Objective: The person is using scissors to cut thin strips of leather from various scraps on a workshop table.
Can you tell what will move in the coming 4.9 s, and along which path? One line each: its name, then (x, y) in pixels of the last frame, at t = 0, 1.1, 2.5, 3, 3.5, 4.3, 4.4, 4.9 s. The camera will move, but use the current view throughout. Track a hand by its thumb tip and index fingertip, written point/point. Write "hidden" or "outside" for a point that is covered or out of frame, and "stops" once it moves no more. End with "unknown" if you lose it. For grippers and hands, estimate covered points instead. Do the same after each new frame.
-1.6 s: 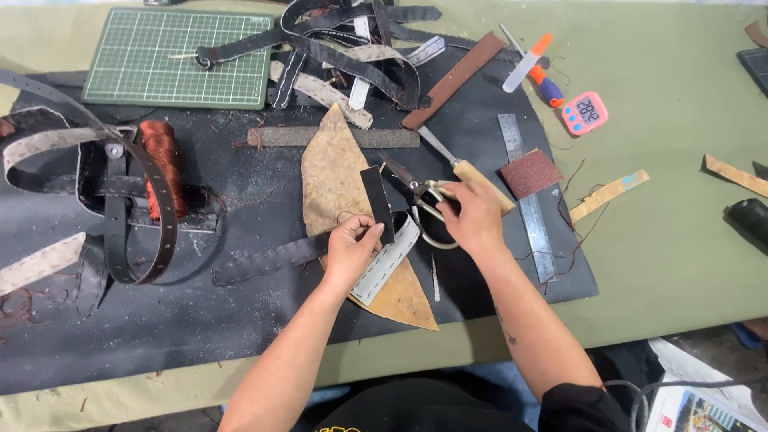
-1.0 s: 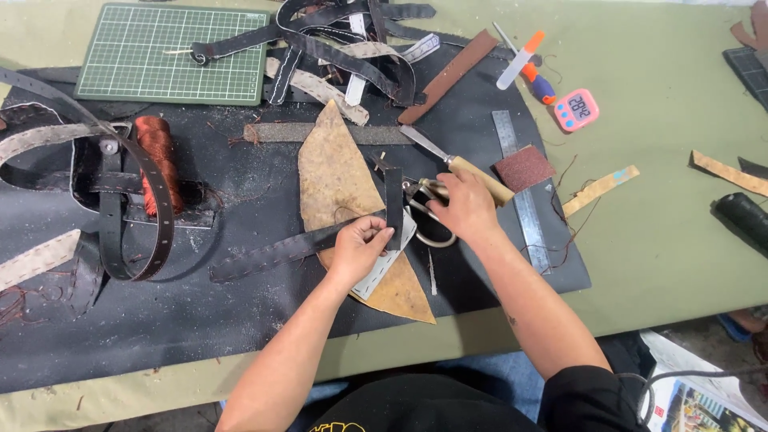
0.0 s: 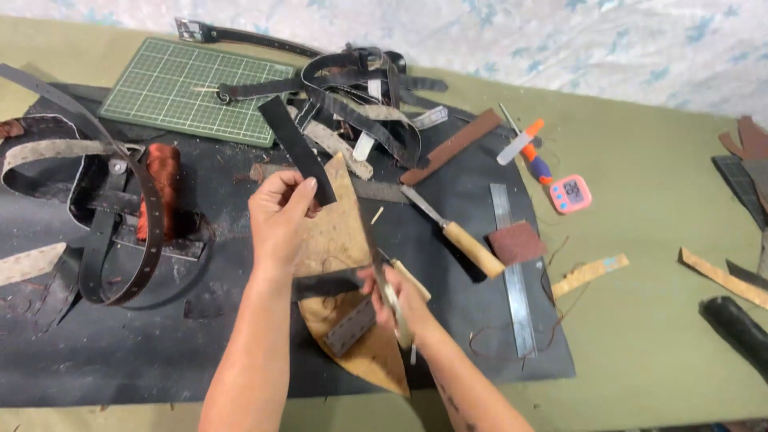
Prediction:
large metal scissors: (384, 286) (384, 269) (390, 270) (390, 273) (390, 273) (387, 272) (383, 273) (383, 284)
black leather strip with grey backing: (295, 149) (370, 183) (382, 187) (380, 183) (376, 179) (368, 181) (363, 182) (368, 200)
left hand: (314, 183)/(312, 189) (370, 214)/(365, 218) (378, 219)/(374, 223) (379, 219)/(373, 225) (378, 221)/(370, 225) (373, 220)/(364, 229) (369, 218)/(361, 230) (369, 235)/(358, 245)
right hand: (376, 280)/(358, 279) (392, 325)/(362, 281) (400, 322)/(365, 273) (410, 325)/(373, 296) (405, 324)/(380, 303) (391, 316)/(377, 307) (397, 324)/(369, 301) (398, 329)/(357, 292)

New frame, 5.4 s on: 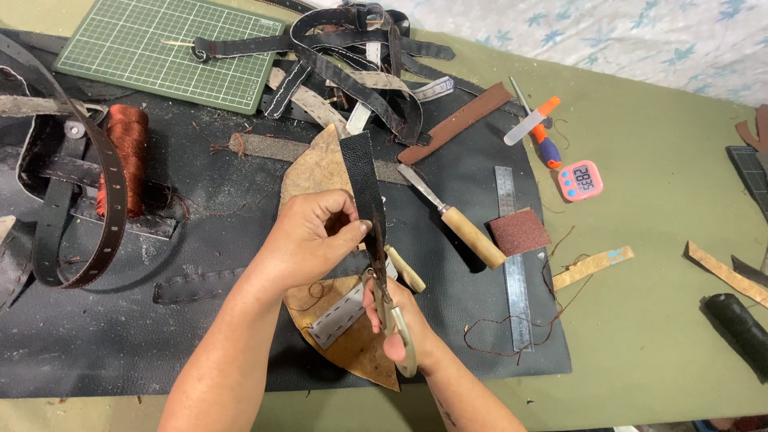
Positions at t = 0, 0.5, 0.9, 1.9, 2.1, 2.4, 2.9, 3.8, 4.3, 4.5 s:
black leather strip with grey backing: (361, 184) (361, 183) (357, 185) (359, 199) (359, 200) (358, 200) (361, 199) (376, 212) (360, 211) (363, 219)
left hand: (365, 225)/(352, 235) (364, 225)/(354, 235) (360, 216)/(346, 226) (361, 224)/(347, 240) (359, 225)/(344, 241) (359, 225)/(346, 239) (361, 225)/(351, 238) (370, 234)/(362, 245) (350, 218)/(341, 232) (355, 227)/(346, 242)
right hand: (371, 310)/(367, 307) (391, 329)/(369, 311) (386, 332)/(354, 299) (370, 286)/(356, 300) (383, 326)/(363, 308) (391, 337)/(367, 313) (387, 332)/(358, 301) (396, 333)/(366, 304) (389, 337)/(350, 302) (391, 345)/(346, 296)

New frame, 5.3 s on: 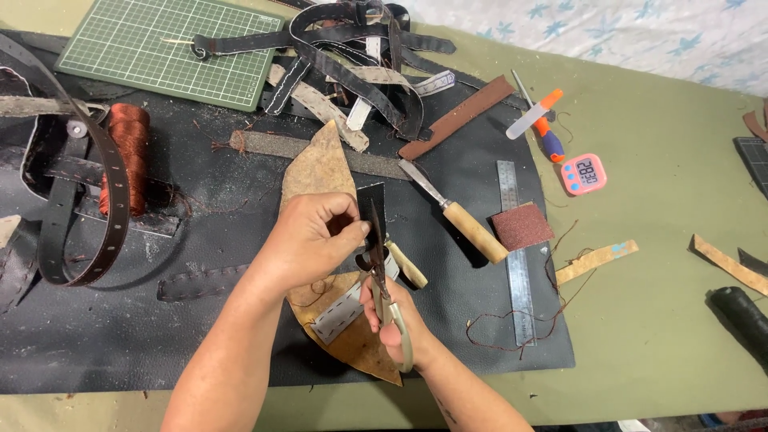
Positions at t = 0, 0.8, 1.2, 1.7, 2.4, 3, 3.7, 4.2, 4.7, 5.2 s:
black leather strip with grey backing: (372, 218) (359, 219) (361, 225) (368, 233) (366, 233) (360, 232) (368, 243) stops
left hand: (364, 226)/(351, 241) (350, 211)/(333, 227) (348, 216)/(332, 231) (357, 226)/(346, 239) (357, 225)/(341, 239) (343, 216)/(340, 229) (354, 226)/(354, 241) (357, 229)/(354, 241) (362, 227)/(353, 234) (366, 232)/(354, 237)
right hand: (400, 324)/(365, 303) (381, 324)/(348, 300) (392, 335)/(344, 297) (396, 334)/(350, 300) (388, 331)/(365, 313) (368, 319)/(349, 294) (386, 340)/(349, 282) (374, 288)/(365, 296) (393, 329)/(364, 298) (394, 338)/(351, 292)

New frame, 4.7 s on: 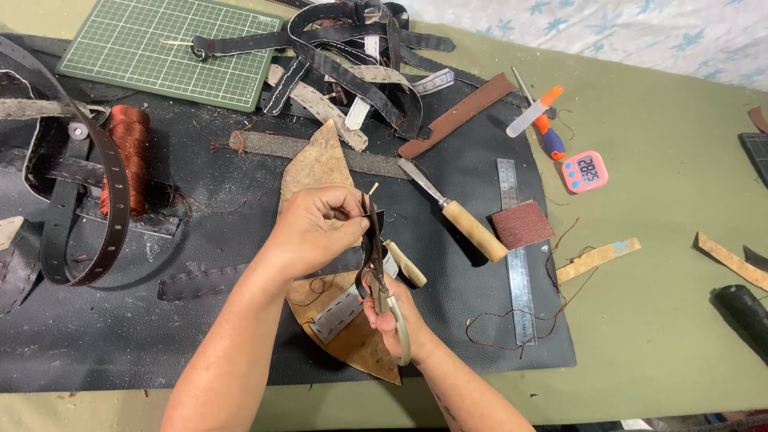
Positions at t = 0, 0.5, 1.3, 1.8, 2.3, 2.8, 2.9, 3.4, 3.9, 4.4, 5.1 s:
large metal scissors: (378, 272) (376, 274) (383, 272) (388, 267) (374, 272) (367, 268) (361, 265) (362, 276) (363, 282) (362, 274) (385, 244)
black leather strip with grey backing: (370, 240) (372, 242) (375, 244) (376, 243) (363, 245) (347, 232) (342, 238) (347, 256) (346, 268) (343, 248) (341, 225)
left hand: (362, 223)/(353, 231) (366, 229)/(354, 234) (378, 225)/(357, 227) (381, 225)/(364, 226) (367, 201)/(351, 200) (366, 199)/(353, 174) (367, 203)/(356, 176) (346, 245)/(348, 211) (335, 260)/(337, 245) (337, 281)/(338, 266) (348, 229)/(344, 241)
right hand: (393, 324)/(365, 295) (394, 333)/(352, 288) (399, 322)/(369, 290) (392, 310)/(374, 303) (375, 315)/(351, 283) (348, 293)/(358, 271) (348, 294)/(361, 274) (352, 288)/(365, 260) (350, 296)/(360, 264) (353, 296)/(366, 265) (372, 263)/(379, 253)

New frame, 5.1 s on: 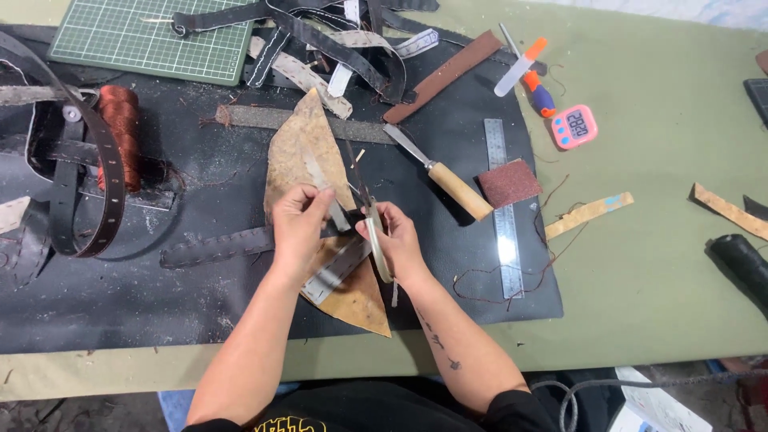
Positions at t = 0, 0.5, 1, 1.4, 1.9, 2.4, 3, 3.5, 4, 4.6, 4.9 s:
large metal scissors: (368, 204) (385, 201) (378, 200) (383, 198) (390, 202) (392, 197) (383, 200) (360, 217) (433, 183) (429, 185) (427, 186)
black leather strip with grey backing: (322, 186) (325, 187) (346, 198) (354, 190) (376, 199) (345, 179) (330, 216) (332, 209) (382, 208) (350, 180) (343, 176)
left hand: (329, 189)/(325, 201) (325, 192)/(324, 198) (346, 205)/(345, 208) (358, 213)/(356, 210) (360, 215)/(368, 213) (355, 211)/(354, 211) (321, 195)/(316, 174) (319, 190)/(313, 193) (353, 230)/(359, 220) (346, 213)/(342, 216) (343, 207)/(338, 211)
right hand: (356, 223)/(363, 213) (361, 222)/(372, 211) (355, 227)/(368, 212) (359, 223)/(372, 208) (363, 220)/(374, 210) (367, 215)/(378, 205) (362, 217)/(369, 208) (339, 243)/(355, 222) (397, 197)/(415, 190) (396, 198)/(409, 189) (395, 198)/(408, 189)

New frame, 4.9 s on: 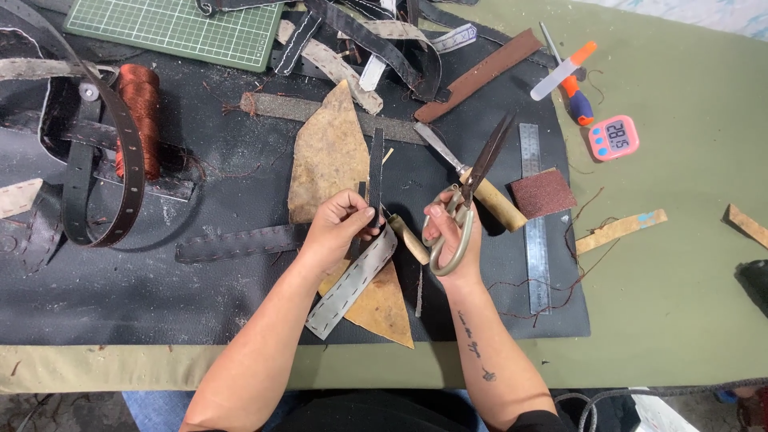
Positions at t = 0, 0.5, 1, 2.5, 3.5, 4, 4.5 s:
large metal scissors: (467, 194) (451, 201) (406, 212) (401, 227) (404, 235) stops
black leather strip with grey backing: (376, 178) (358, 180) (336, 152) (379, 103) (388, 119) stops
left hand: (374, 210)/(368, 215) (362, 211)/(351, 213) (342, 189)/(326, 162) (380, 165)/(380, 165) (384, 175)/(385, 174) stops
right hand: (432, 205)/(444, 196) (421, 212)/(431, 203) (402, 234)/(392, 216) (408, 289)/(382, 221) (428, 302)/(385, 242) (425, 301)/(383, 255) (403, 295)/(382, 252)

